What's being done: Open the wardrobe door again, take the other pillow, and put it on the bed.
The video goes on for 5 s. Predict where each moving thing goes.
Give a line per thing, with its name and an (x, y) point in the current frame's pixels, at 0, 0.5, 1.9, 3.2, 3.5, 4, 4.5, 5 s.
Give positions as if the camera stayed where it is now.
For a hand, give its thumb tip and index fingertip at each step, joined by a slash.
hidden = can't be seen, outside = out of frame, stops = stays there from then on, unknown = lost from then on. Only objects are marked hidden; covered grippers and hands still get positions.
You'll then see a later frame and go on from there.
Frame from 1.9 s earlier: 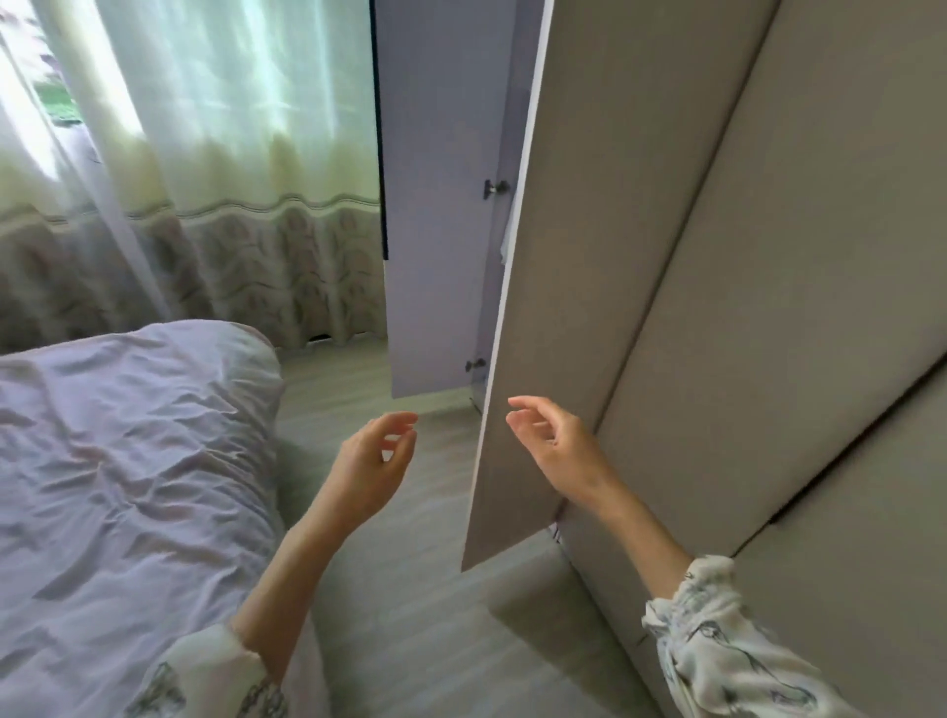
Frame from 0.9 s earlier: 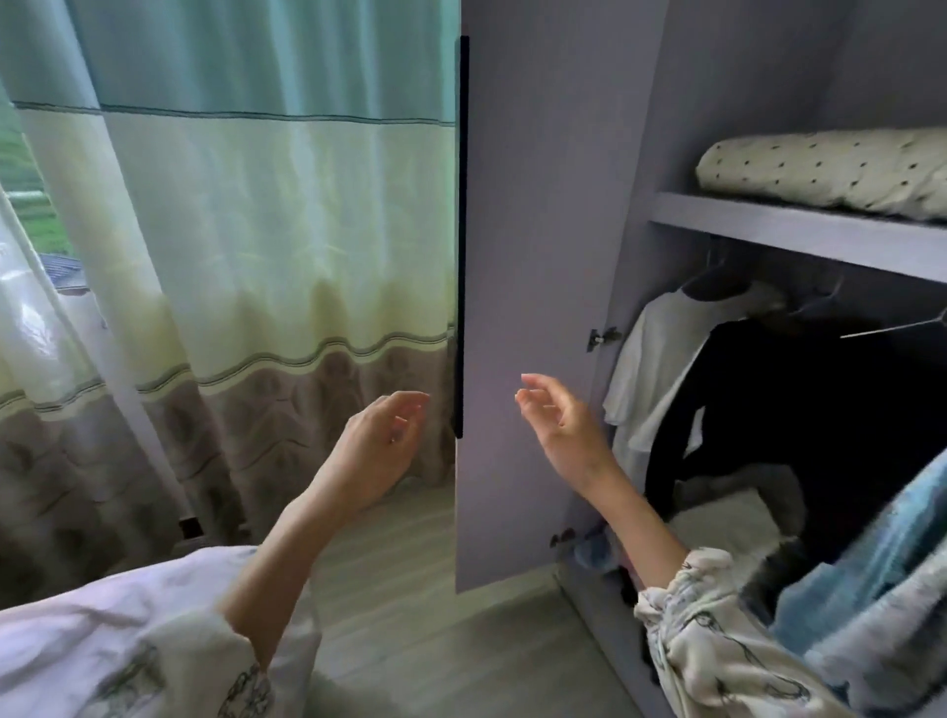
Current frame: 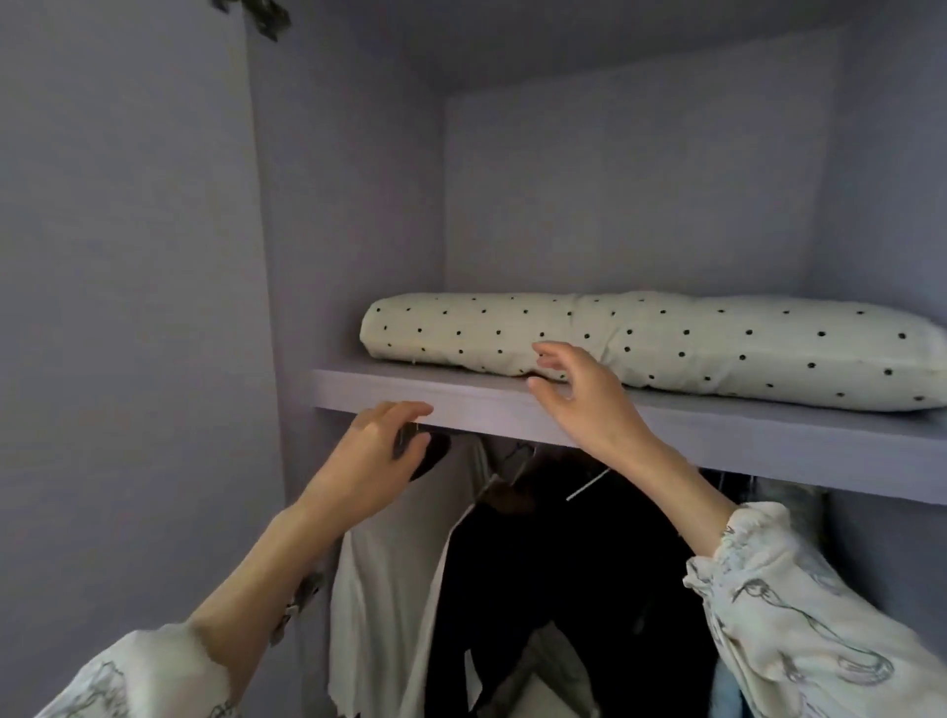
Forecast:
cream pillow with black polka dots: (636, 343) (582, 335) (517, 370) (547, 375) (543, 392) (534, 411) (536, 442) (563, 414)
left hand: (424, 435)/(430, 406) (504, 361)/(510, 297) (441, 469)/(461, 411) (451, 389)/(458, 349) (496, 338)/(482, 264) (468, 346)/(440, 284) (464, 379)/(449, 328) (506, 352)/(495, 303)
right hand: (528, 377)/(528, 343) (542, 371)/(550, 296) (548, 402)/(548, 392) (537, 378)/(572, 317) (540, 397)/(571, 337) (529, 406)/(549, 343) (537, 391)/(546, 304) (610, 403)/(636, 351)

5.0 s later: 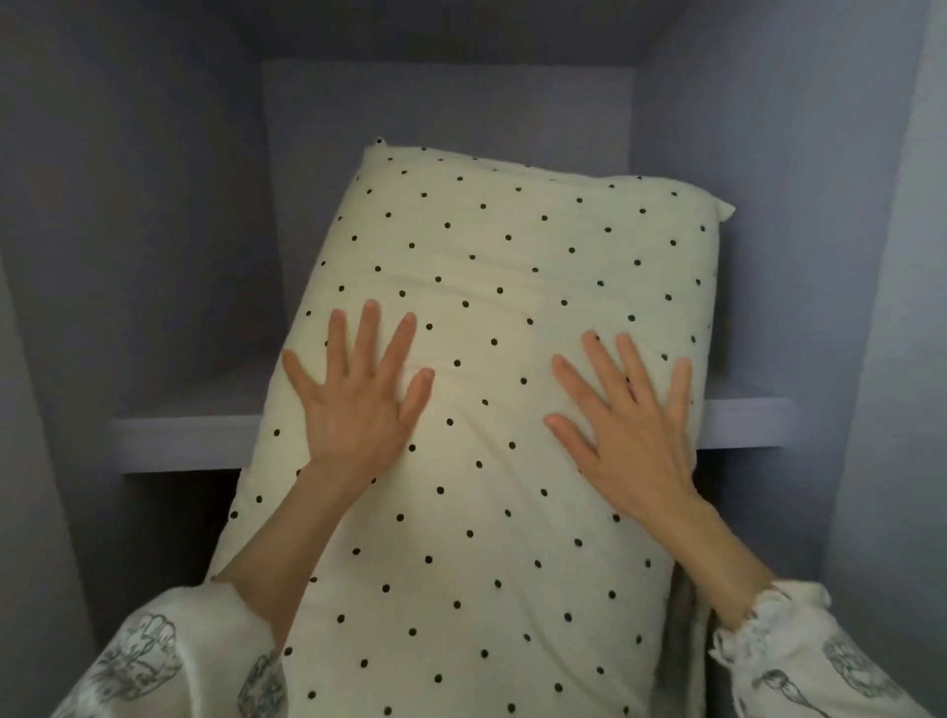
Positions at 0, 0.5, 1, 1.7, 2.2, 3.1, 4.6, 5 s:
cream pillow with black polka dots: (496, 429) (483, 429) (471, 454) (472, 600) outside hidden hidden hidden
left hand: (421, 368)/(401, 310) (391, 365)/(356, 303) (373, 358)/(323, 296) (323, 533)/(216, 454) unknown
right hand: (549, 411)/(561, 354) (600, 405)/(670, 336) (602, 394)/(682, 335) (595, 514)/(668, 412) outside unknown

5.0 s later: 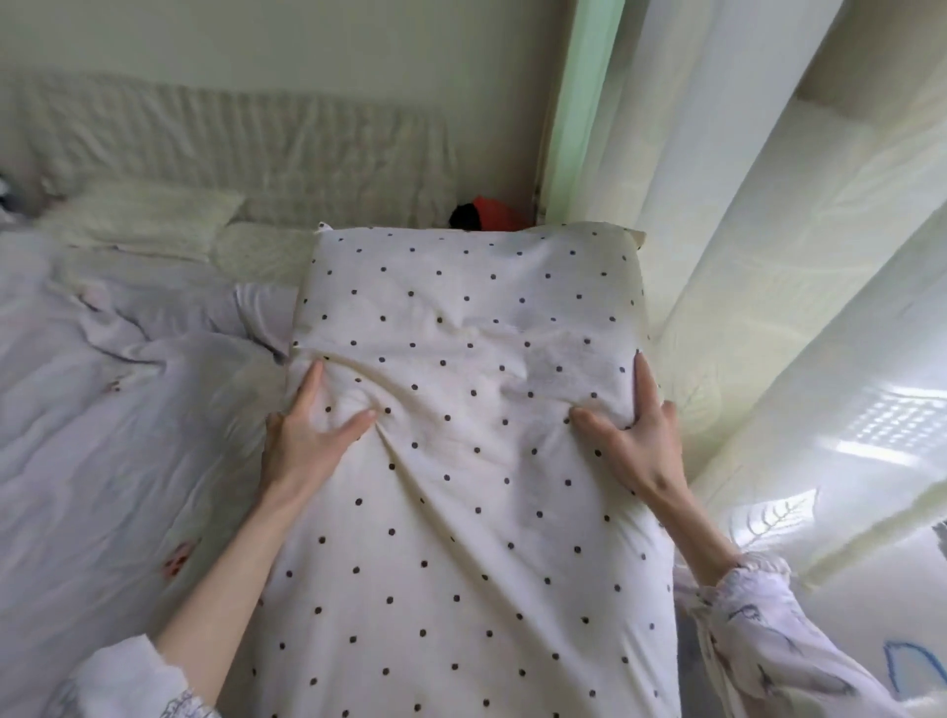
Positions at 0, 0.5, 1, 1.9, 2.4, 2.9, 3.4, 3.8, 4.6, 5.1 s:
cream pillow with black polka dots: (471, 474) (447, 319) (430, 217) (380, 175) (341, 176) (317, 191) (321, 224) (321, 222) (325, 211) (328, 205)
left hand: (372, 411)/(315, 354) (369, 284)/(313, 257) (374, 188)/(332, 174) (336, 169)/(306, 170) (302, 178)/(274, 183) (286, 199)/(263, 208) (313, 233)/(288, 240) (328, 233)/(308, 251) (391, 247)/(365, 248) (380, 250)/(379, 252)
right hand: (575, 409)/(640, 346) (504, 259)/(539, 223) (469, 176)/(494, 151) (390, 142)/(396, 126) (338, 146)/(336, 132) (306, 165)/(299, 156) (332, 211)/(325, 204) (344, 210)/(341, 203) (403, 216)/(387, 205) (402, 207)/(398, 212)

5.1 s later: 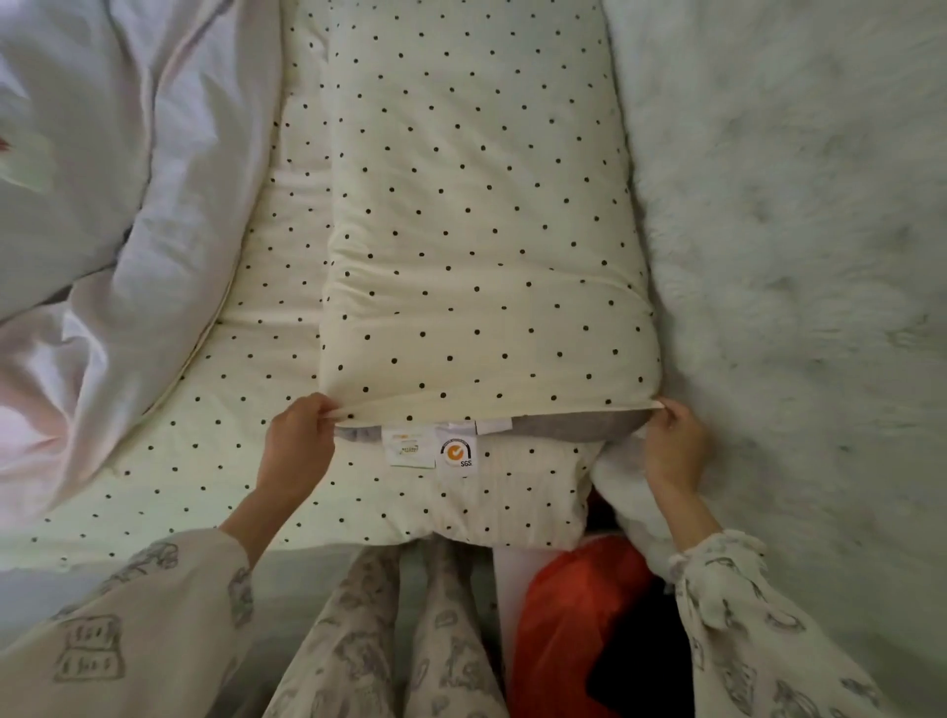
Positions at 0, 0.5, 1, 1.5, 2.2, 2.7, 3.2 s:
cream pillow with black polka dots: (481, 185) (482, 194) (481, 193) (468, 204) (474, 215) (474, 163) (477, 170)
left hand: (317, 418)/(332, 412) (339, 436)/(328, 419) (352, 427)/(329, 436) (335, 475)/(342, 452) (366, 149)/(332, 126) (376, 66)/(347, 77) (382, 134)/(337, 121)
right hand: (666, 413)/(655, 400) (655, 398)/(649, 400) (628, 421)/(647, 430) (620, 431)/(625, 429) (575, 132)/(610, 129) (566, 68)/(604, 88) (581, 96)/(619, 94)

